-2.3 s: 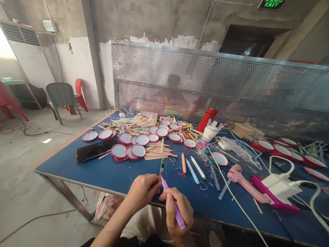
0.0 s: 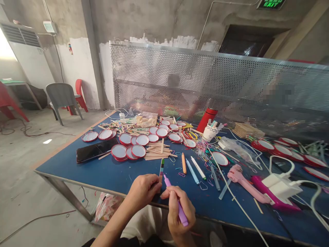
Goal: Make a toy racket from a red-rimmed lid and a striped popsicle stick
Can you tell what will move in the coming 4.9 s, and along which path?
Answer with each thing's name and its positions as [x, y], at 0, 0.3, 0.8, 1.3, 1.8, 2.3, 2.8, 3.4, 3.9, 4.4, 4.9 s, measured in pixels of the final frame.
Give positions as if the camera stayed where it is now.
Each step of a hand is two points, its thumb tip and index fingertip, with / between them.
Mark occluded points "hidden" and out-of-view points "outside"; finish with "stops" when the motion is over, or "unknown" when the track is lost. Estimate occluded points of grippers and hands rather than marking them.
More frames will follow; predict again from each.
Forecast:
purple marker: [176, 200] [171, 199] [172, 199] [171, 198] [175, 201] [180, 196] [175, 181] [174, 179] [172, 175] [185, 173] [203, 171]
left hand: [159, 182]/[156, 192] [159, 182]/[158, 191] [159, 182]/[157, 191] [159, 182]/[157, 191] [160, 181]/[156, 191] [159, 182]/[155, 190] [158, 179]/[156, 188] [158, 182]/[156, 189] [160, 183]/[164, 184] [166, 192]/[163, 187] [158, 184]/[163, 187]
right hand: [172, 191]/[165, 189] [169, 192]/[163, 189] [171, 191]/[163, 188] [170, 192]/[163, 188] [172, 192]/[165, 190] [177, 191]/[173, 182] [165, 179]/[164, 178] [163, 177]/[164, 179] [160, 172]/[163, 173] unknown

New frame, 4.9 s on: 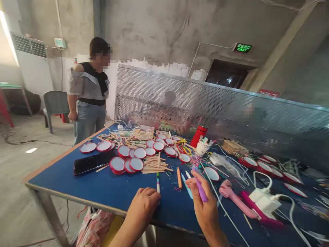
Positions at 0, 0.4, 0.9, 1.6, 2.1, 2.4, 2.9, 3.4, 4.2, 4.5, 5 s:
purple marker: [199, 185] [208, 169] [189, 167] [189, 179] stops
left hand: [156, 200]/[160, 203] [156, 197]/[160, 201] [156, 198]/[162, 201] [159, 199]/[164, 198] [160, 197]/[163, 199] [159, 197]/[164, 199] [158, 196]/[163, 199] [167, 215]/[163, 198] [169, 239]/[164, 193] [166, 238]/[163, 193] [169, 240]/[162, 196]
right hand: [192, 182]/[189, 173] [200, 165]/[197, 164] [194, 168]/[186, 166] [193, 175]/[187, 173] [215, 178]/[205, 176] [220, 181]/[209, 180] [225, 184]/[216, 182] [226, 185]/[219, 184] [221, 184]/[213, 186] [219, 184]/[212, 185] [216, 185]/[207, 184]

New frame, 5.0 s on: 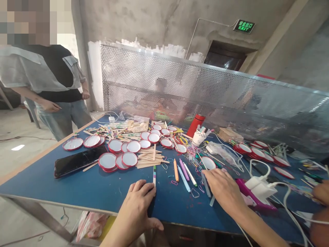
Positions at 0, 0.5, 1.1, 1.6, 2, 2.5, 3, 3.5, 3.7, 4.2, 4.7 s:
pink hot glue gun: [222, 175] [222, 175] [222, 175] [222, 175] [222, 175] [222, 175] [222, 175] [224, 180] [225, 180] [240, 179] [276, 173]
left hand: [165, 236]/[157, 191] [165, 234]/[157, 189] [166, 224]/[158, 199] [167, 222]/[158, 196] [165, 216]/[158, 195] [162, 216]/[158, 195] [164, 215]/[158, 194] [167, 222]/[159, 192] [161, 232]/[158, 192] [158, 229]/[156, 194] [157, 220]/[156, 194]
right hand: [212, 175]/[203, 175] [202, 169]/[194, 173] [190, 159]/[185, 163] unknown

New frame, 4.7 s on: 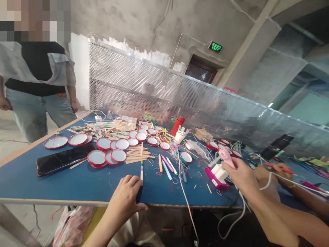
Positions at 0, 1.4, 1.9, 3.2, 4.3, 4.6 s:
pink hot glue gun: [226, 157] [141, 165] [140, 167] [143, 171] [145, 176] [146, 177]
left hand: [144, 208]/[143, 186] [152, 220]/[146, 189] stops
right hand: [221, 161]/[222, 162] [158, 182]/[157, 188] [158, 183]/[158, 189] [160, 186]/[160, 193] [161, 191]/[161, 198] [162, 193]/[162, 200]

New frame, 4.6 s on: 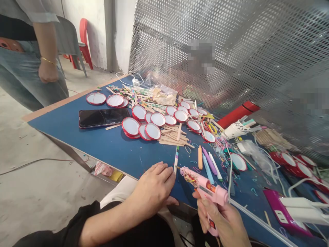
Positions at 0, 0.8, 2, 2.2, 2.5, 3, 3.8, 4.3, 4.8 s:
pink hot glue gun: [208, 189] [209, 197] [206, 182] [207, 185] [209, 191] [210, 184] [208, 185] [209, 189] [209, 199]
right hand: [200, 193]/[193, 195] [202, 204]/[193, 206] [199, 183]/[193, 187] [199, 187]/[194, 190] [201, 194]/[194, 197] [201, 188]/[196, 195] [199, 188]/[200, 205] [201, 192]/[202, 212] [202, 201]/[207, 226]

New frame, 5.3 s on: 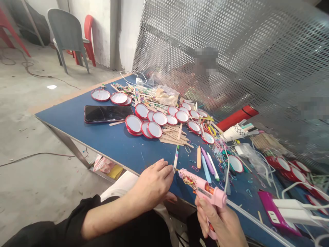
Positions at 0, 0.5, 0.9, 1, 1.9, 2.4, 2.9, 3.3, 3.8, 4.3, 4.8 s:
pink hot glue gun: [206, 191] [205, 185] [205, 178] [206, 177] [206, 192] [205, 187] [207, 188] [206, 185] [206, 181] [206, 193] [226, 197]
right hand: [198, 193]/[198, 212] [198, 188]/[197, 203] [198, 179]/[194, 189] [198, 178]/[194, 188] [200, 195]/[197, 212] [198, 191]/[197, 205] [199, 191]/[202, 214] unknown

